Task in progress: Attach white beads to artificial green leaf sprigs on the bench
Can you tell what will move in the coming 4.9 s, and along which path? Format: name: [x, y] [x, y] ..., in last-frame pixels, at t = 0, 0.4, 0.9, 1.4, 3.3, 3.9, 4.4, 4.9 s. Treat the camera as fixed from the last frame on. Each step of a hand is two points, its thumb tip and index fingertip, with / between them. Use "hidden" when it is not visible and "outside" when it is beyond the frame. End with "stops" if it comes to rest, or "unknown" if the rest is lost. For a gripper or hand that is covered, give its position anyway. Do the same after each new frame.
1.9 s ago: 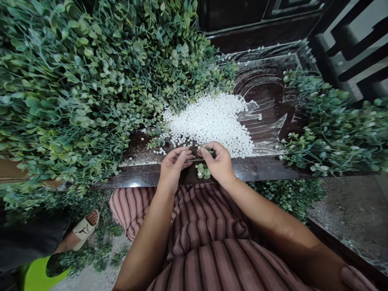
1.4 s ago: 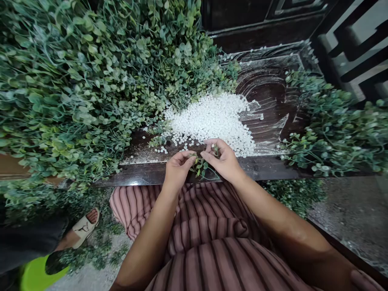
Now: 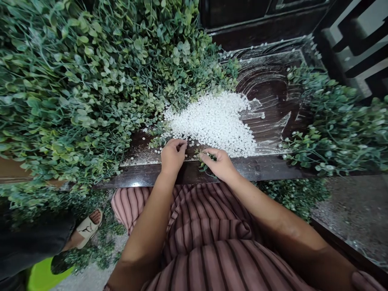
green artificial leaf sprig: [159, 133] [159, 133] [159, 133] [159, 133] [159, 138] [206, 160] [204, 163] [200, 162]
left hand: [185, 145]/[188, 144] [196, 150]/[194, 146] [198, 152]/[196, 150] [199, 153]/[195, 153] [150, 142]/[152, 139] [179, 152]/[179, 146] [180, 150]/[182, 151] [192, 156]/[188, 155]
right hand: [199, 155]/[198, 158] [197, 155]/[193, 157] [199, 154]/[197, 157] [201, 157]/[198, 160] [218, 166]/[218, 159] [208, 151]/[209, 158] [203, 154]/[202, 158] [198, 154]/[198, 157]

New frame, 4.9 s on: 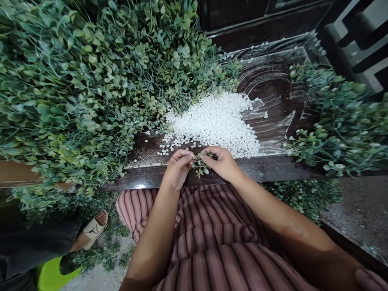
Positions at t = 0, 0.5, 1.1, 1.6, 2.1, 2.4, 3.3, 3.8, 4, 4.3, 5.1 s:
green artificial leaf sprig: [201, 163] [201, 164] [200, 164] [201, 164] [203, 165] [203, 164] [205, 168] [206, 168] [208, 169] [206, 168] [205, 170]
left hand: [193, 157]/[190, 157] [195, 156]/[194, 154] [196, 157]/[193, 154] [197, 156]/[196, 154] [199, 155]/[197, 154] [199, 154]/[197, 152] [199, 156]/[198, 153] [200, 156]/[197, 151] [186, 153]/[185, 150] [176, 148]/[179, 145] [182, 147]/[184, 145]

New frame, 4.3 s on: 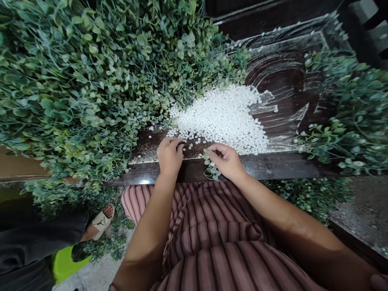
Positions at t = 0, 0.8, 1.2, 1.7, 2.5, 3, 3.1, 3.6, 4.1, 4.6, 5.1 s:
green artificial leaf sprig: [212, 165] [210, 167] [209, 166] [209, 166] [212, 168] [212, 167] [212, 167] [212, 167] [213, 166] [214, 166] [205, 170]
left hand: [180, 144]/[183, 141] [187, 143]/[188, 141] [196, 144]/[194, 145] [203, 151]/[201, 147] [205, 153]/[205, 151] [205, 151]/[205, 149] [206, 151]/[205, 149] [206, 152]/[206, 150] [205, 150]/[206, 147] [205, 153]/[203, 154] [200, 152]/[201, 153]
right hand: [206, 152]/[207, 155] [207, 154]/[208, 159] [206, 153]/[208, 158] [206, 153]/[209, 159] [208, 154]/[211, 160] [206, 153]/[211, 159] [206, 153]/[210, 159] [207, 153]/[211, 159] [208, 151]/[210, 157] [208, 151]/[211, 156] [199, 159]/[200, 157]

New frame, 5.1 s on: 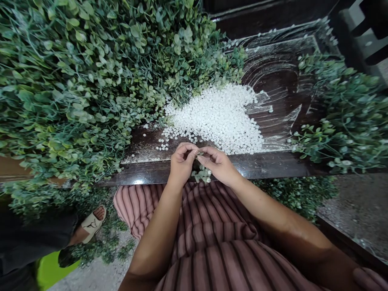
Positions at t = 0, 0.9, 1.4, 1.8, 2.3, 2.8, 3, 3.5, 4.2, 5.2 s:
green artificial leaf sprig: [202, 170] [208, 169] [209, 172] stops
left hand: [197, 151]/[197, 152] [191, 141]/[192, 140] [197, 152]/[196, 148] [198, 153]/[198, 149] stops
right hand: [196, 158]/[196, 156] [202, 151]/[203, 156] [202, 154]/[199, 157] [203, 155]/[201, 160] [203, 155]/[201, 160] [203, 155]/[202, 160] [204, 156]/[202, 160] [204, 155]/[203, 159] [202, 155]/[203, 159] [200, 155]/[200, 160]

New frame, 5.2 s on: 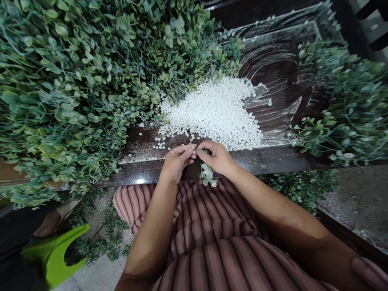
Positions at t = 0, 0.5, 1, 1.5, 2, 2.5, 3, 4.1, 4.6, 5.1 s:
green artificial leaf sprig: [207, 172] [207, 173] [206, 175] [204, 176] [202, 176] [200, 176] [200, 174] hidden hidden hidden
green artificial leaf sprig: hidden hidden hidden hidden hidden hidden hidden hidden [201, 61] [217, 111]
left hand: [197, 150]/[195, 146] [197, 148]/[196, 145] [194, 149]/[195, 145] [193, 148]/[195, 146] [192, 150]/[197, 146] [192, 149]/[196, 147] [191, 147]/[193, 144] [189, 149]/[195, 143] [192, 150]/[197, 144] [201, 151]/[195, 138]
right hand: [197, 152]/[197, 157] [197, 151]/[200, 157] [198, 151]/[201, 158] [196, 150]/[197, 157] [197, 151]/[199, 157] [196, 150]/[196, 156] [194, 148]/[195, 154] [288, 144]/[286, 142] [200, 66]/[199, 60] [225, 108]/[233, 114]

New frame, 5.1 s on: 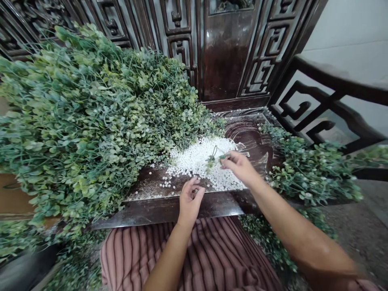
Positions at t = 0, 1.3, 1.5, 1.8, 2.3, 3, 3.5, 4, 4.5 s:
green artificial leaf sprig: [215, 160] [205, 204] [202, 193] [205, 193] [220, 194] [236, 200] [242, 203] [239, 206] [232, 213]
left hand: [204, 189]/[198, 178] [201, 208]/[195, 193] [204, 209]/[196, 194] [209, 209]/[203, 196] [219, 204]/[214, 204] [226, 203]/[217, 199] [222, 202]/[218, 195] [198, 191]/[198, 186] [202, 191]/[204, 191]
right hand: [220, 159]/[225, 162] [205, 203]/[206, 201] [204, 192]/[209, 196] [207, 194]/[211, 195] [221, 191]/[223, 190] [241, 196]/[238, 188] [245, 195]/[239, 191] [238, 196]/[234, 200] [230, 199]/[230, 205]

